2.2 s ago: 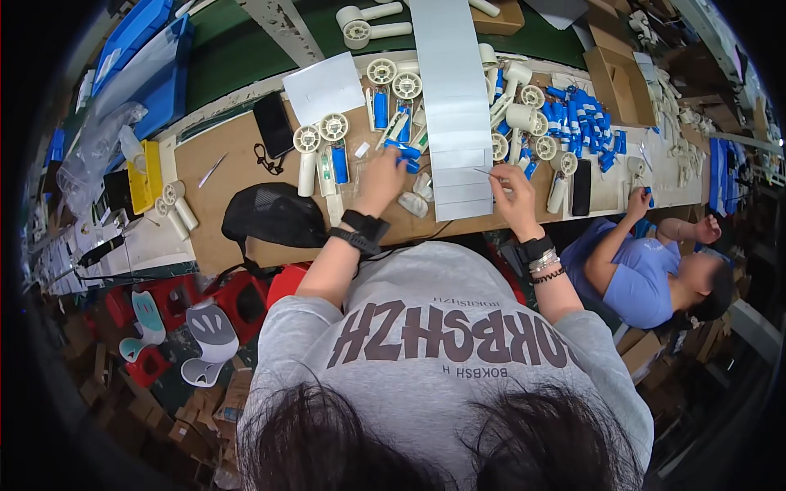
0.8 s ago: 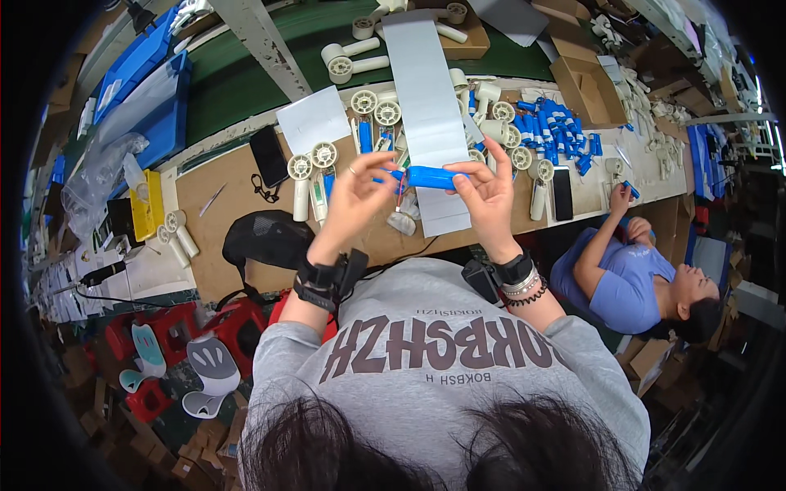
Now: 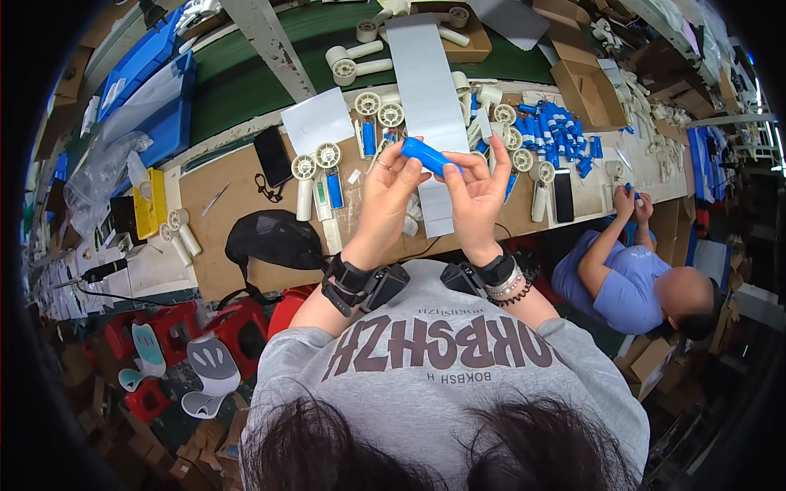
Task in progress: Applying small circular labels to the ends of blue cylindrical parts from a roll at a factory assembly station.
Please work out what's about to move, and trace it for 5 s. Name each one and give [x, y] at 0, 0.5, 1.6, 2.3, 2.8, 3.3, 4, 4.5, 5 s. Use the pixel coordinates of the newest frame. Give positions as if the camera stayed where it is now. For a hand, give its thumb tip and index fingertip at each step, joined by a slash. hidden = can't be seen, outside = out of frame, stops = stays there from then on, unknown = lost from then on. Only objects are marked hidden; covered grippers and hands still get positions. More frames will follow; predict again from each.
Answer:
blue cylindrical battery: [429, 157] [416, 159] [419, 147] [419, 147] [417, 145] [412, 139] [416, 148] [421, 160] [534, 124]
small white label strip: [484, 125] [464, 172] [429, 179] [429, 179] [430, 174] [434, 164] [437, 161] [439, 170] [537, 133]
left hand: [401, 153]/[416, 145] [401, 132]/[422, 135] [412, 129]/[428, 134] [413, 131]/[429, 134] [406, 129]/[423, 132] [403, 129]/[415, 122] [415, 146]/[418, 133] [415, 154]/[418, 146] [435, 183]/[428, 171]
right hand: [446, 171]/[488, 135] [490, 168]/[488, 161] [447, 171]/[447, 171] [444, 170]/[448, 166] [448, 161]/[450, 157] [444, 170]/[454, 155] [434, 174]/[444, 154] [430, 178]/[440, 157] [530, 135]/[537, 136]

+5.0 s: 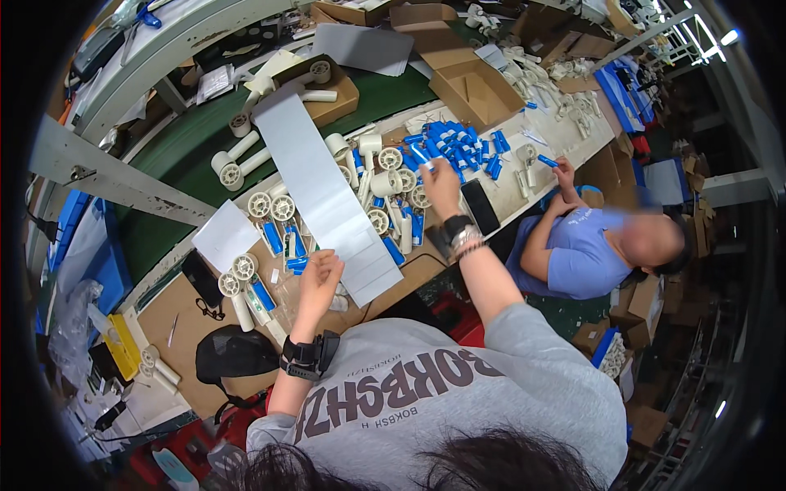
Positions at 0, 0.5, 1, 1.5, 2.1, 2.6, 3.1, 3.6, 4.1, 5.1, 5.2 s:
long white label sheet: [321, 196] [321, 196] [320, 202] [319, 208] [330, 212] [329, 221] [322, 235] [320, 226] [295, 248] stops
small white label strip: hidden hidden hidden hidden [374, 253] [396, 245] [392, 250] [407, 218] [390, 238] [339, 223] [339, 224]
left hand: [340, 263]/[332, 252] [340, 278]/[327, 270] [332, 256]/[328, 257] [323, 251]/[322, 264] [338, 243]/[337, 255] [345, 236]/[361, 234] [356, 262]/[355, 248] [359, 259]/[348, 251] [309, 258]/[309, 250] [294, 250]/[308, 231] [295, 250]/[310, 232]
right hand: [420, 169]/[429, 166] [428, 169]/[436, 160] [376, 237]/[368, 223] [371, 250]/[361, 243] [388, 250]/[383, 248] [411, 238]/[409, 234] [401, 245]/[401, 242] [420, 230]/[419, 221] [400, 249]/[396, 238] [335, 276]/[349, 232] [335, 278]/[348, 234]

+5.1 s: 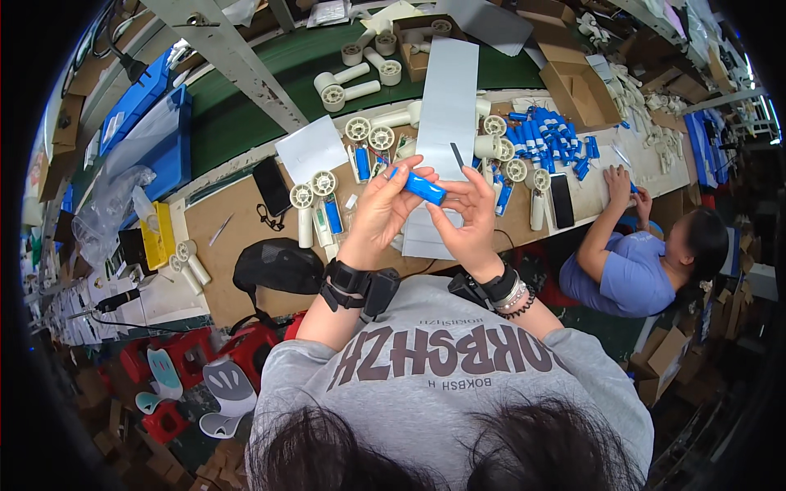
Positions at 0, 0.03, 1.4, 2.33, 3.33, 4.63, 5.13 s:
blue cylindrical battery: [418, 185] [417, 186] [415, 172] [417, 173] [413, 164] [549, 149] [559, 127]
small white label strip: [457, 155] [457, 155] [429, 202] [427, 202] [430, 181] hidden hidden
left hand: [404, 167]/[418, 156] [404, 167]/[420, 158] [410, 157]/[423, 145] [410, 161]/[422, 149] [416, 166]/[406, 144] [421, 203]/[415, 188] [407, 213]/[399, 197]
right hand: [434, 206]/[466, 165] [433, 207]/[465, 167] [447, 192]/[444, 187] [441, 192]/[442, 182] [435, 191]/[441, 174] [538, 156]/[538, 156] [551, 133]/[562, 129]

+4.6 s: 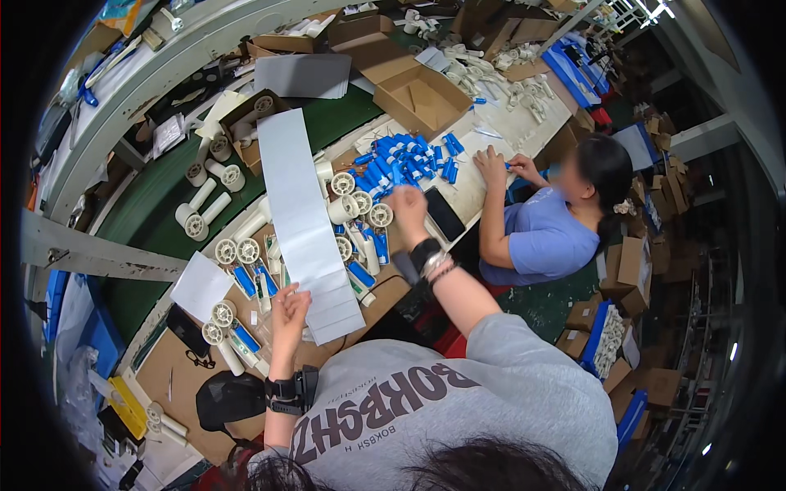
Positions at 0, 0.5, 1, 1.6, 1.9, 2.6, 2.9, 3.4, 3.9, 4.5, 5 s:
long white label sheet: [303, 227] [301, 225] [301, 227] [309, 230] [312, 234] [319, 232] [316, 235] [305, 242] stops
blue cylindrical battery: [399, 182] [407, 148] [413, 157] hidden hidden hidden hidden hidden hidden hidden hidden
left hand: [304, 299]/[294, 285] [302, 307]/[289, 296] [310, 313]/[295, 305] [308, 294]/[304, 291] [313, 295]/[310, 286] [328, 299]/[321, 280] [320, 291]/[321, 288] [320, 293]/[319, 295] [321, 293]/[321, 289] [321, 293]/[322, 289] [312, 285]/[319, 297]
right hand: [396, 190]/[397, 188] [406, 154]/[415, 144] [408, 165]/[419, 148] [349, 272]/[348, 249] [346, 267]/[348, 240] [331, 290]/[320, 273] [327, 294]/[317, 281] [326, 293]/[317, 284] [327, 290]/[317, 280] [326, 290]/[322, 282] [324, 297]/[324, 293]

